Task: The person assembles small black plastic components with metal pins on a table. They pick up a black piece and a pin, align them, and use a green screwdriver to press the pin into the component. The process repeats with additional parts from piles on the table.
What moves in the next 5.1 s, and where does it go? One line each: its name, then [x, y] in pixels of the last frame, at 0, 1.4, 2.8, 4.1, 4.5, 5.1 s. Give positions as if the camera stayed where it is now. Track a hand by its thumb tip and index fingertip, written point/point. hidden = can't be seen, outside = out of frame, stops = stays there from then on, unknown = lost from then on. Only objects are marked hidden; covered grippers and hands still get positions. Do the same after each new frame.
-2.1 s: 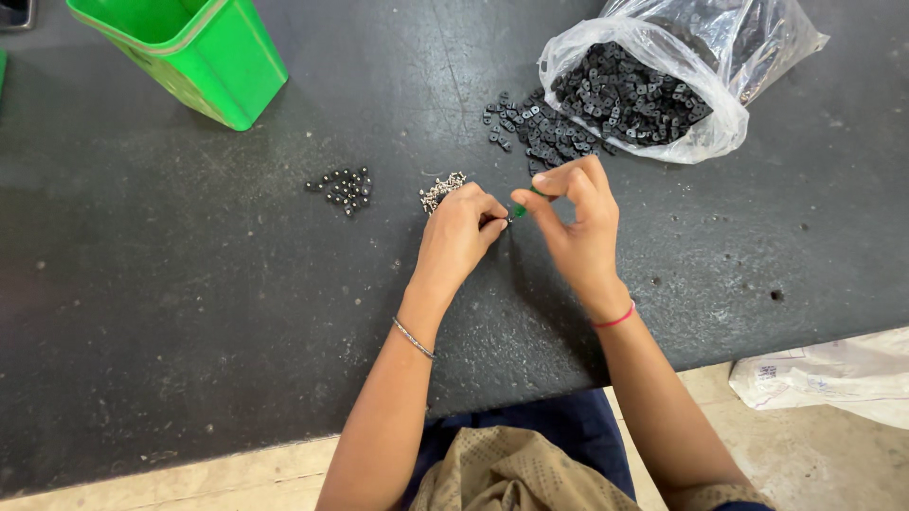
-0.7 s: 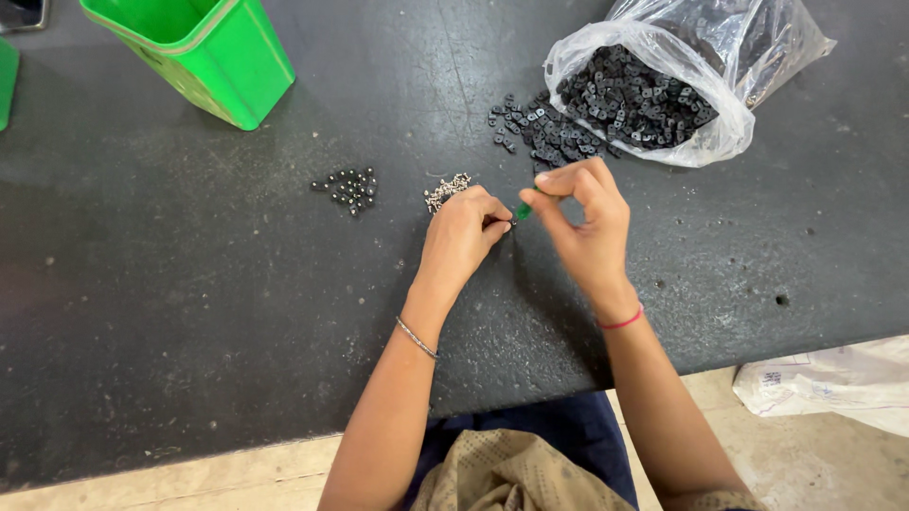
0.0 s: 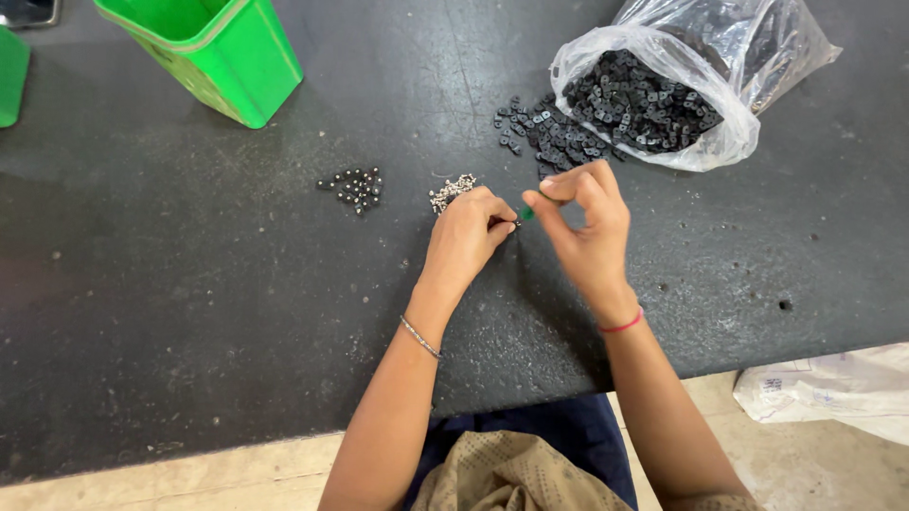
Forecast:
green screwdriver: [528, 213] [533, 202] hidden hidden [615, 235] [615, 235]
small black plastic component: hidden hidden hidden [542, 202] [541, 202] [532, 186]
left hand: [511, 228]/[509, 217] [514, 228]/[510, 217] [367, 154]/[351, 146] [460, 191]/[456, 181] [469, 198]/[466, 191] [492, 129]/[493, 110]
right hand: [532, 198]/[548, 192] [540, 189]/[556, 179] [562, 176]/[568, 169] [546, 204]/[554, 198] [545, 202]/[549, 196] [539, 192]/[535, 181]

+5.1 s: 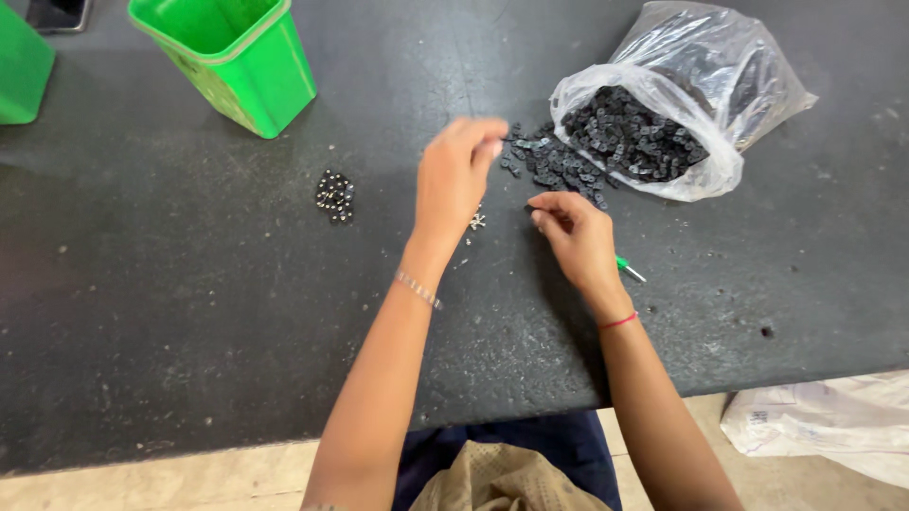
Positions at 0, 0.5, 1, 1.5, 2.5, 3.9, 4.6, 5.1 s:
small black plastic component: [530, 209] [483, 211] [467, 199] [481, 204] [496, 208] [472, 188] [492, 200] [498, 205]
left hand: [494, 153]/[496, 135] [483, 215]/[480, 202] [463, 206]/[459, 191] [471, 208]/[470, 197] [488, 214]/[488, 206] [470, 194]/[474, 186] [483, 204]/[486, 198] [490, 211]/[493, 204]
right hand: [536, 215]/[533, 204] [509, 205]/[507, 199] [491, 221]/[488, 211] [494, 213]/[498, 205] [505, 209]/[501, 197] [502, 205]/[503, 201] [501, 207]/[501, 197] [506, 211]/[505, 193]

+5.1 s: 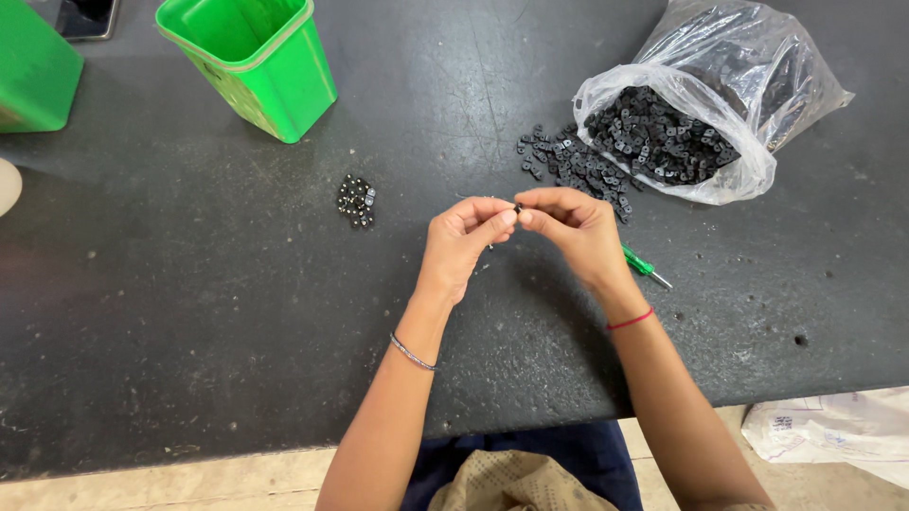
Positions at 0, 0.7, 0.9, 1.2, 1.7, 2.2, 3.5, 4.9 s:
green screwdriver: [636, 263] [636, 263] [636, 263] [633, 252] [628, 234] [568, 227] [558, 235] [556, 243]
small black plastic component: [517, 209] [529, 207] [532, 220] [529, 243] [528, 249] stops
left hand: [509, 215]/[512, 208] [527, 226]/[523, 208] [528, 227]/[526, 208] [536, 250]/[535, 236] [535, 261]/[532, 239] [535, 254]/[535, 245] stops
right hand: [526, 215]/[524, 196] [535, 209]/[532, 199] [538, 218]/[535, 208] [601, 239]/[610, 222] [609, 240]/[619, 212] [562, 229]/[576, 193] [562, 218]/[576, 216] [550, 221]/[567, 216]

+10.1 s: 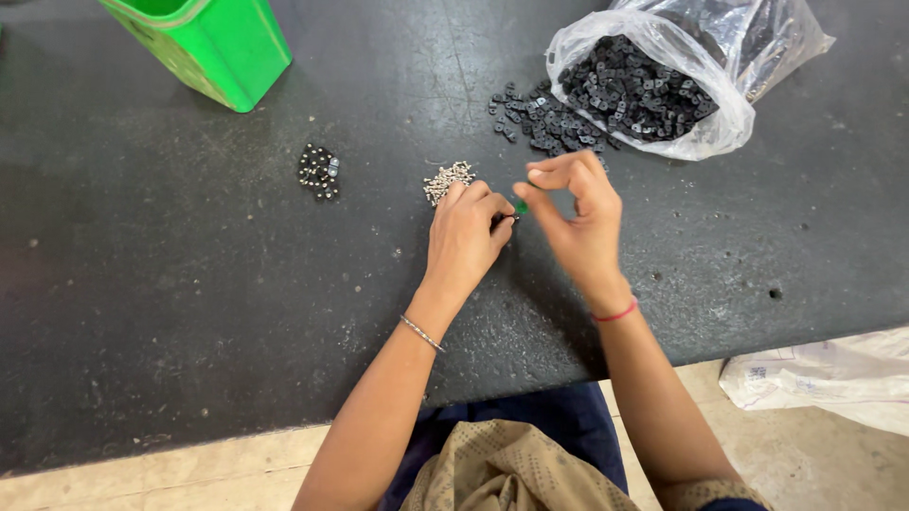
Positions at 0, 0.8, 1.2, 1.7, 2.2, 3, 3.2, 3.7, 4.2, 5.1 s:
green screwdriver: [523, 206] [520, 205] [523, 201] [524, 195] [529, 194] [572, 174] [566, 178] [549, 186] [530, 178] [523, 190]
small black plastic component: [510, 217] [511, 218] [510, 218] [508, 218] [508, 218] [501, 223] [499, 217] [494, 202] [503, 209] [505, 209]
left hand: [511, 223]/[507, 212] [511, 223]/[508, 213] [511, 224]/[508, 213] [510, 223]/[506, 213] [510, 224]/[506, 214] [506, 224]/[503, 215] [503, 201]/[501, 193] [499, 209]/[496, 192] [505, 214]/[504, 203] [503, 214]/[498, 207]
right hand: [522, 189]/[538, 182] [516, 191]/[531, 182] [522, 190]/[536, 181] [526, 191]/[535, 181] [544, 182]/[558, 172] [581, 166]/[604, 155] unknown

